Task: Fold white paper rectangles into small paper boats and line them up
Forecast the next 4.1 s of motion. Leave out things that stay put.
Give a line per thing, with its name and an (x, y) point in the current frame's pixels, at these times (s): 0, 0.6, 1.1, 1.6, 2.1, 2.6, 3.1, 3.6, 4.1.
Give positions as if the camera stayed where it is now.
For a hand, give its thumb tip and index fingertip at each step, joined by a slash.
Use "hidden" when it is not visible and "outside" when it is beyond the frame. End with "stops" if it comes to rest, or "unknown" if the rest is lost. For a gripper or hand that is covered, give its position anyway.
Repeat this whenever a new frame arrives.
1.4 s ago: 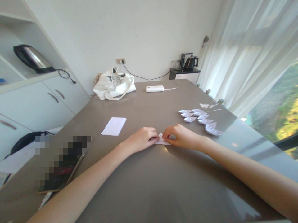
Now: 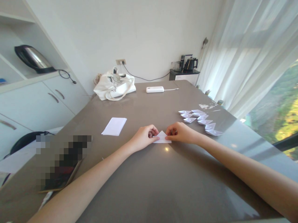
left hand: (160, 138)/(158, 135) (159, 138)/(158, 141) (157, 135)/(156, 137) (159, 138)/(158, 139) (160, 141)/(158, 143) (159, 139)/(158, 141) (160, 139)/(157, 140) (158, 139)/(164, 143) (155, 141)/(154, 145)
right hand: (167, 139)/(167, 138) (166, 138)/(164, 141) (165, 136)/(166, 137) (166, 139)/(168, 139) (169, 140)/(169, 143) (168, 140)/(167, 139) (168, 141)/(169, 139) (170, 140)/(166, 142) (182, 137)/(172, 141)

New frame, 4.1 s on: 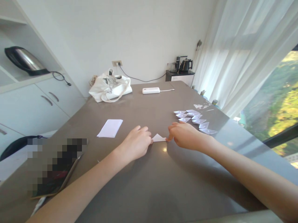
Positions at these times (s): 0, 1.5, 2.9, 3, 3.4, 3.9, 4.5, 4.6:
small folded white paper: (158, 138) (160, 138) (159, 129) (160, 128) (160, 131) (159, 131) (158, 126) (158, 127)
left hand: (150, 142)/(150, 145) (158, 142)/(158, 139) (157, 137)/(158, 136) (158, 136)/(158, 134) (159, 135)/(159, 124) (156, 131)/(156, 128) (155, 128)/(155, 127) (156, 129)/(156, 122)
right hand: (176, 137)/(167, 141) (173, 138)/(170, 141) (158, 132)/(159, 130) (159, 130)/(160, 129) (159, 128)/(164, 126) (158, 130)/(156, 133) stops

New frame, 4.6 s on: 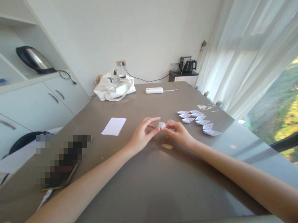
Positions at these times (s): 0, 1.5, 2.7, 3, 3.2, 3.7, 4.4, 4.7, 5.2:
small folded white paper: (162, 126) (162, 138) (157, 134) (159, 132) (161, 133) (160, 131) (161, 128) (161, 132) (161, 135)
left hand: (160, 128)/(160, 121) (161, 133)/(161, 134) (160, 129)/(158, 134) (160, 134)/(160, 136) (162, 140)/(163, 141) (160, 134)/(159, 134) (162, 140)/(164, 140) (161, 133)/(160, 128) (158, 133)/(159, 133)
right hand: (161, 129)/(161, 132) (162, 134)/(164, 134) (159, 135)/(160, 131) (163, 125)/(162, 126) (159, 133)/(160, 132) (162, 130)/(163, 128) (161, 128)/(162, 134) (162, 128)/(165, 134) (160, 131)/(162, 135)

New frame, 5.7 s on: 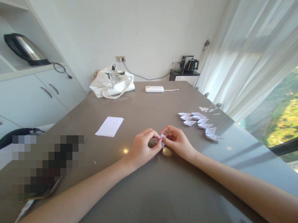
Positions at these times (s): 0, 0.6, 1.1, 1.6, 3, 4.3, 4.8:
small folded white paper: (162, 140) (163, 140) (163, 140) (161, 134) stops
left hand: (160, 140)/(160, 141) (162, 136)/(158, 137) (162, 137)/(157, 137) (159, 132)/(157, 130) (161, 135)/(157, 136) (161, 134)/(157, 138) (162, 136)/(158, 140)
right hand: (159, 138)/(162, 138) (160, 138)/(162, 139) (161, 138)/(160, 138) (163, 133)/(162, 130) (161, 135)/(163, 138) (163, 132)/(166, 136) (163, 133)/(166, 137)

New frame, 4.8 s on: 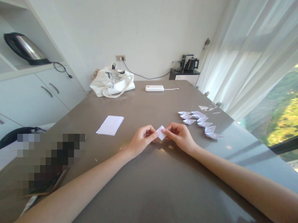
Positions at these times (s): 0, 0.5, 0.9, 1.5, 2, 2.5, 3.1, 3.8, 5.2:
small folded white paper: (161, 133) (161, 139) (162, 139) (162, 138) (161, 133) (159, 128) (159, 131) (159, 130) (159, 134)
left hand: (161, 134)/(158, 138) (164, 138)/(160, 145) (167, 142)/(162, 148) (164, 135)/(164, 147) (160, 131)/(161, 141) (161, 133)/(160, 136) (163, 136)/(160, 138) (157, 130)/(158, 127) (159, 130)/(161, 129)
right hand: (162, 131)/(166, 135) (160, 133)/(161, 138) (161, 132)/(165, 139) (161, 132)/(161, 144) (159, 135)/(160, 144) (160, 133)/(162, 138) (162, 130)/(161, 131) (163, 130)/(159, 130) (162, 132)/(164, 133)

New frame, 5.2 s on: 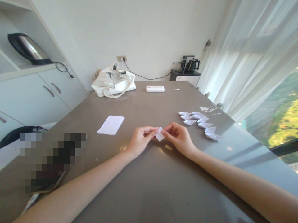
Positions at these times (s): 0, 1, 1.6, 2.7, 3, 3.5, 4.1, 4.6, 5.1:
small folded white paper: (160, 134) (161, 133) (162, 135) (158, 130) (157, 130) (158, 130) (158, 130) (158, 131) (159, 128)
left hand: (160, 130)/(162, 130) (159, 130)/(161, 130) (160, 130)/(160, 136) (157, 128)/(156, 131) (157, 128)/(156, 130) (157, 128)/(156, 131) (157, 128)/(156, 130) (158, 129)/(155, 129) (158, 131)/(157, 124)
right hand: (162, 132)/(165, 134) (162, 131)/(162, 128) (160, 133)/(161, 139) (163, 129)/(162, 133) (163, 130)/(162, 132) (163, 129)/(162, 131) (162, 130)/(161, 135) (161, 133)/(159, 133) (163, 132)/(160, 126)

